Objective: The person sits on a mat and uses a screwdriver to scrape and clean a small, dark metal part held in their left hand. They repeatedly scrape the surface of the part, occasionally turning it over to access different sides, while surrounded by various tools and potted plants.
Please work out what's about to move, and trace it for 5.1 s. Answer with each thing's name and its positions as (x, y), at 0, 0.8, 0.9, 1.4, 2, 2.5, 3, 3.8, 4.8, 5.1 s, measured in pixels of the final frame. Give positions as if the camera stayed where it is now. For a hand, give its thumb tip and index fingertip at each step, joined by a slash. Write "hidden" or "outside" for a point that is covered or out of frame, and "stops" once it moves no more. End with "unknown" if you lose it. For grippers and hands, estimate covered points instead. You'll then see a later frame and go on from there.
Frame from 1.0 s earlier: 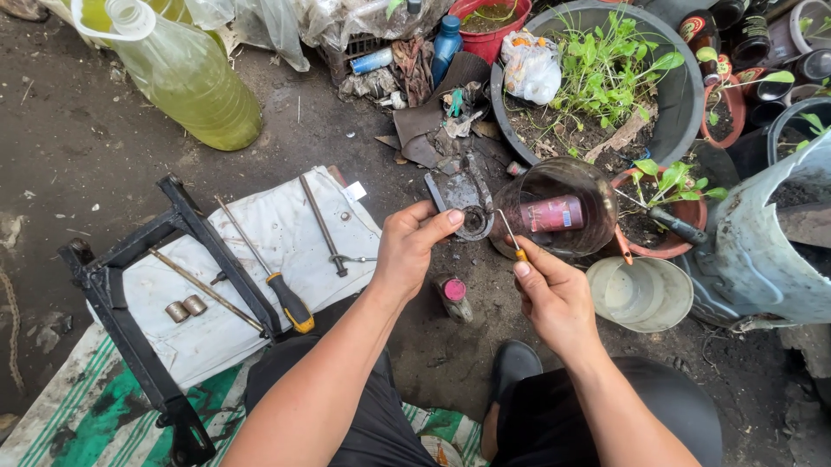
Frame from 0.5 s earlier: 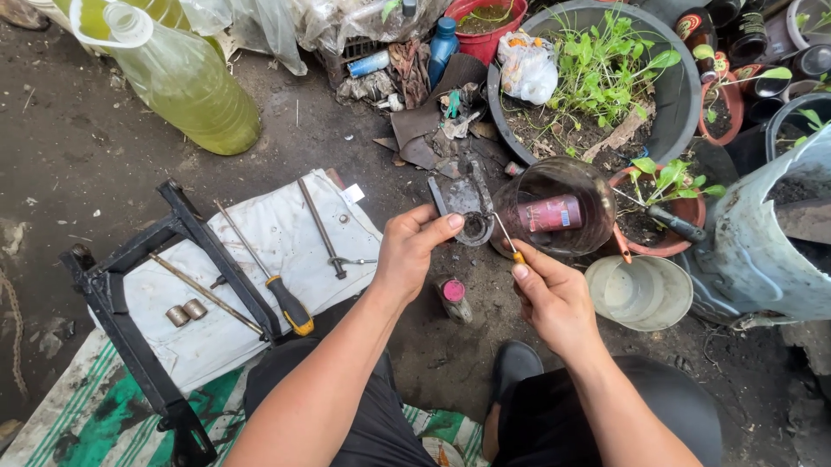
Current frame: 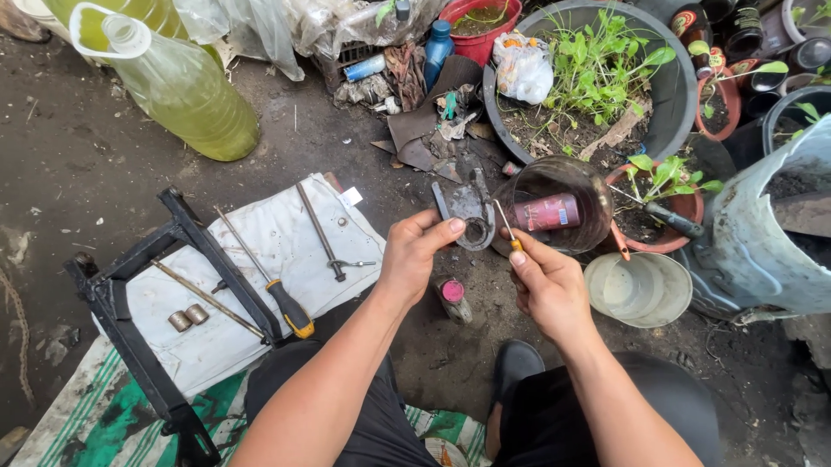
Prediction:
dark U-shaped metal part: (465, 210) (471, 222) (473, 225) (463, 209) (470, 216) (473, 221) (468, 211) (450, 190) stops
left hand: (467, 222)/(462, 227) (471, 237)/(467, 232) (473, 240)/(468, 234) (460, 224)/(458, 220) (466, 231)/(465, 228) (468, 235)/(466, 231) (461, 224)/(458, 220) (453, 207)/(448, 205) (462, 221)/(451, 216) (459, 218)/(449, 215)

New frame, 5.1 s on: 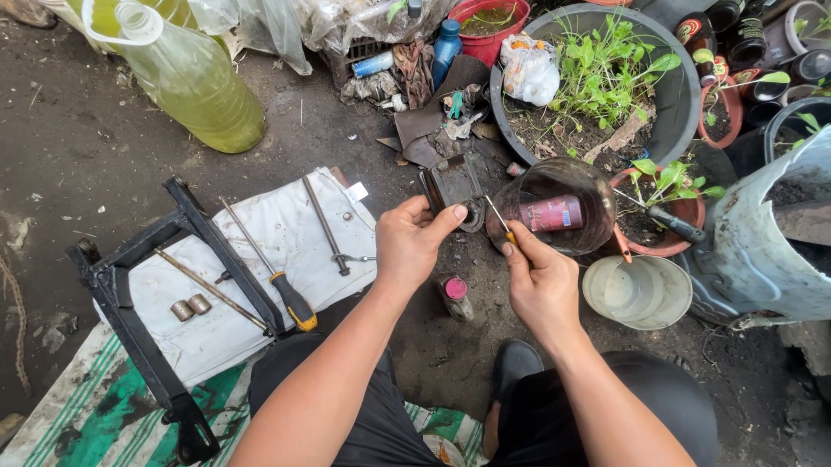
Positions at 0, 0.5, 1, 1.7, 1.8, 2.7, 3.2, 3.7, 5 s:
dark U-shaped metal part: (454, 192) (456, 192) (457, 198) (455, 202) (455, 200) (455, 259) (447, 275) stops
small yellow-handled screwdriver: (508, 232) (507, 235) (505, 222) (506, 224) (505, 222) (507, 255) (483, 289) (482, 285) (486, 292)
left hand: (461, 214)/(451, 211) (461, 212)/(451, 210) (465, 217)/(456, 215) (467, 225)/(457, 216) (465, 222)/(457, 218) (458, 268)/(443, 268) (456, 281)/(438, 281) (455, 279)/(442, 284) (455, 277)/(445, 282)
right hand: (510, 250)/(509, 225) (508, 253)/(507, 229) (505, 242)/(503, 217) (505, 240)/(504, 214) (503, 236)/(502, 210) (513, 276)/(504, 259) (491, 305)/(485, 297) (487, 299)/(481, 286) (490, 306)/(486, 291)

